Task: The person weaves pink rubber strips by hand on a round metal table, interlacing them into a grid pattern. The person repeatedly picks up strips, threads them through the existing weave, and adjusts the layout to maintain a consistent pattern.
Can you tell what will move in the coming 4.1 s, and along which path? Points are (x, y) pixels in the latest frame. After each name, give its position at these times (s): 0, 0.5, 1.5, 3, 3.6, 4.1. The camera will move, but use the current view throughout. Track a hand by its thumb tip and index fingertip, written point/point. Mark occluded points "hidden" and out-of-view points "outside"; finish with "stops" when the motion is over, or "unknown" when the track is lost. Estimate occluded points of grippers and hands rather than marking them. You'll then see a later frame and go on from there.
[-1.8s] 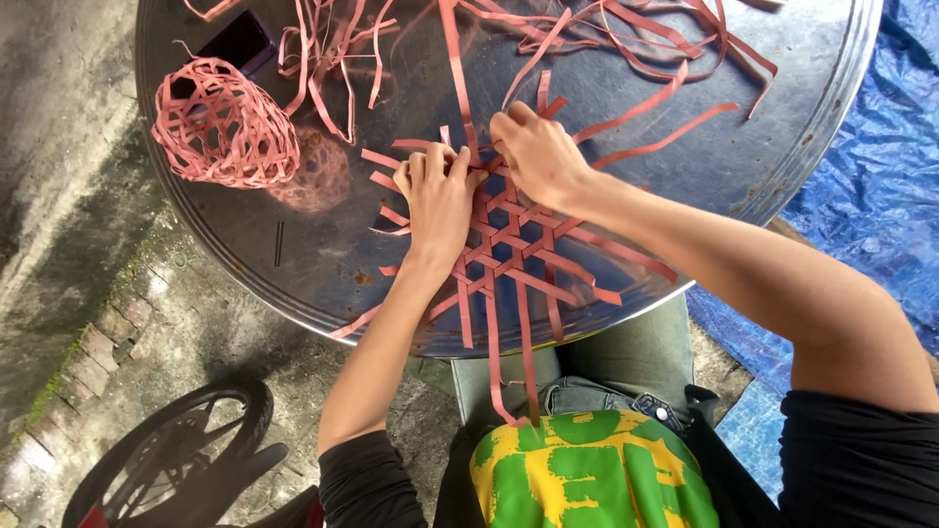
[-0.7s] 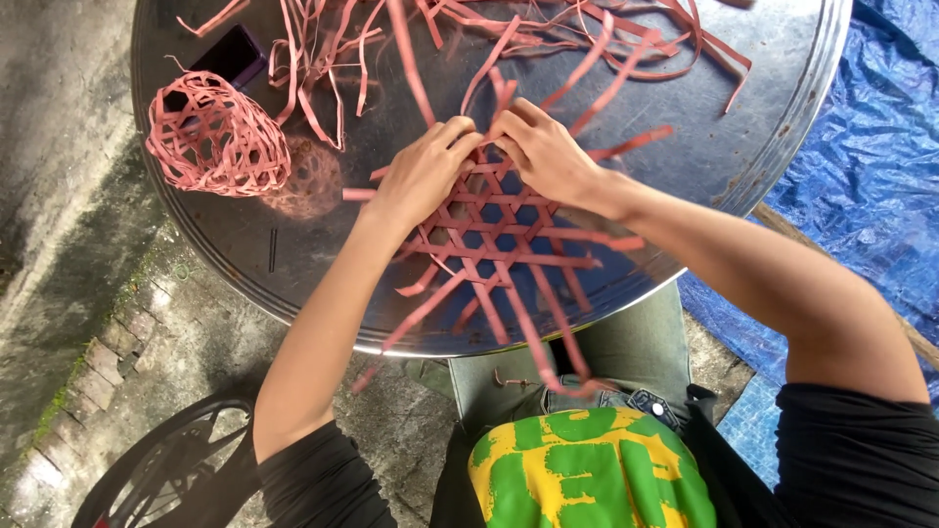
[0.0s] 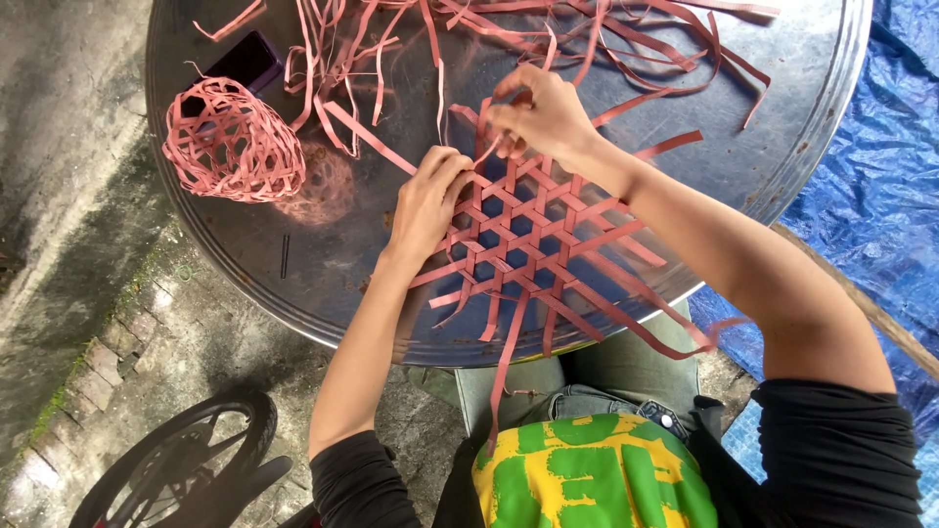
pink woven strip lattice: (514, 227) (500, 237) stops
left hand: (474, 171)/(469, 172) (470, 173)/(471, 165) (458, 183)/(473, 171) (484, 165)/(467, 152) (478, 144)/(469, 146) (471, 151)/(458, 152)
right hand: (487, 114)/(496, 104) (500, 174)/(482, 176) (489, 159)/(499, 153) (489, 177)/(505, 181) (491, 168)/(503, 169) (493, 162)/(510, 162)

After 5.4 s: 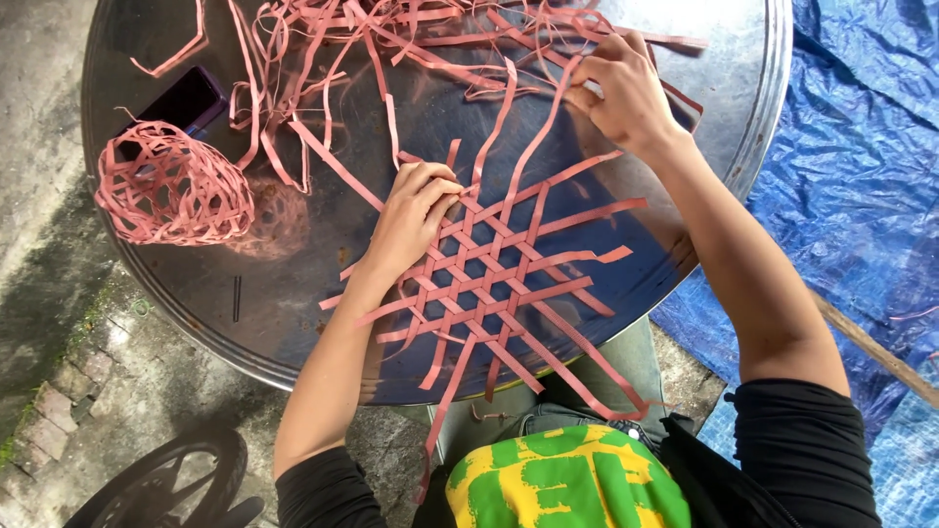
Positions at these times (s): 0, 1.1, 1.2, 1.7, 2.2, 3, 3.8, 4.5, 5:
thin pink strip: (587, 81) (520, 173) (522, 172) (535, 143) (538, 167) hidden hidden hidden hidden
long pink strip: hidden hidden hidden hidden hidden outside (566, 66) (486, 146) (499, 205)
left hand: (457, 197)/(461, 192) (445, 183)/(444, 163) (453, 193)/(447, 155) (452, 181)/(463, 173) (440, 180)/(455, 171) (459, 213)/(468, 186) (460, 212)/(468, 189) (452, 222)/(485, 208) (466, 217)/(469, 248)
right hand: (567, 91)/(575, 87) (620, 159)/(606, 172) (625, 150)/(609, 171) (608, 154)/(601, 170) (625, 155)/(631, 178) outside (726, 13)/outside (493, 125)/(461, 130) (490, 214)/(504, 214)

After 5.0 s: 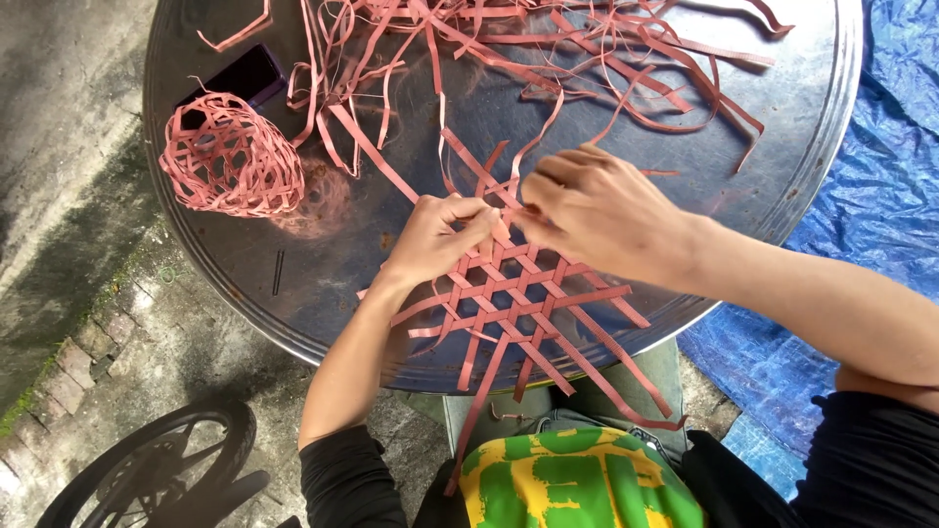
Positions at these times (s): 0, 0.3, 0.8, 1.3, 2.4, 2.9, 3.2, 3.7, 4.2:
long pink strip: (536, 205) (557, 184) (600, 172) (611, 170) (639, 174) (647, 183) (643, 182) (638, 175) (619, 168)
left hand: (501, 214)/(500, 246) (492, 198)/(503, 213) (465, 182)/(472, 175) (480, 212)/(477, 178) (480, 211)/(478, 185) (476, 208)/(480, 182) (476, 208)/(480, 183) (466, 209)/(472, 181) (466, 212)/(473, 184)
right hand: (526, 213)/(539, 215) (559, 207)/(548, 198) (516, 182)/(521, 192) (522, 191)/(522, 193) (514, 197)/(526, 190) (515, 196)/(522, 191) (510, 194)/(515, 198) (500, 188)/(503, 192) (489, 191)/(508, 196)

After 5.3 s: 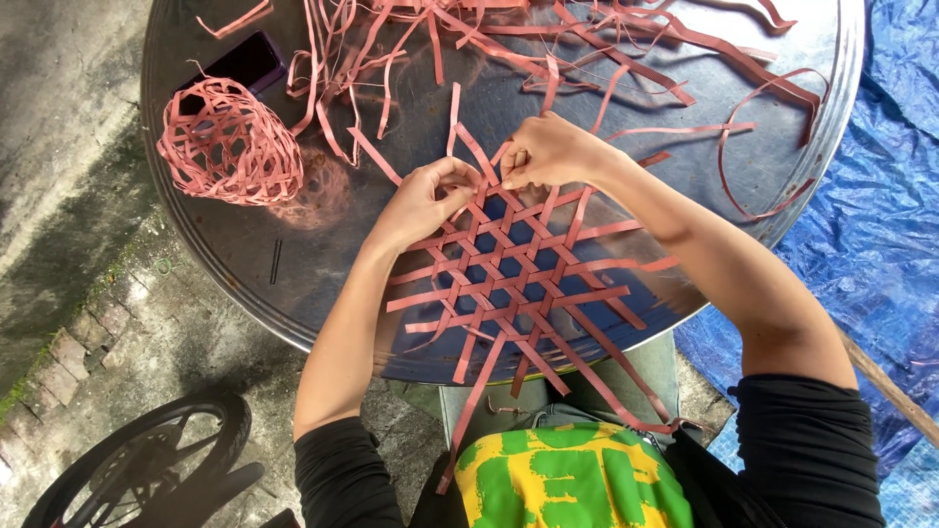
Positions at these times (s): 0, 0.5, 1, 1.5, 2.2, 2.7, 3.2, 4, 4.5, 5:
pink woven strip lattice: (503, 264) (504, 263) (502, 263) (506, 258) (496, 269) (471, 248) (502, 242) (498, 246) stops
long pink strip: (609, 141) (617, 150) (611, 150) (617, 142) (598, 143) (526, 121) (526, 84) (541, 103) stops
left hand: (473, 201)/(484, 181) (483, 220)/(472, 203) (476, 215)/(474, 203) (479, 205)/(468, 194) (497, 192)/(495, 180) (445, 149)/(440, 155) (464, 171)/(457, 166) (462, 188)/(458, 184) (453, 200)/(442, 152) (448, 193)/(449, 165)
right hand: (509, 188)/(508, 186) (508, 189)/(507, 183) (503, 186)/(497, 179) (531, 179)/(517, 166) (539, 228)/(532, 232) (486, 233)/(465, 245) (488, 145)/(474, 145) (487, 179)/(457, 144) (480, 161)/(483, 166) (478, 164)/(484, 165)

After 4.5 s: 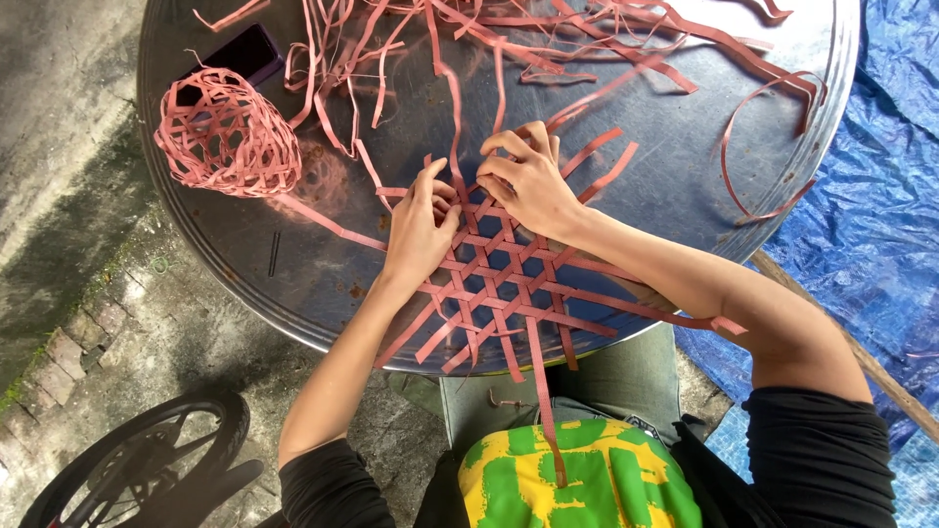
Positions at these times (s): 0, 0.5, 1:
left hand: (453, 210)/(442, 162) (448, 204)/(449, 176) (453, 196)/(458, 173)

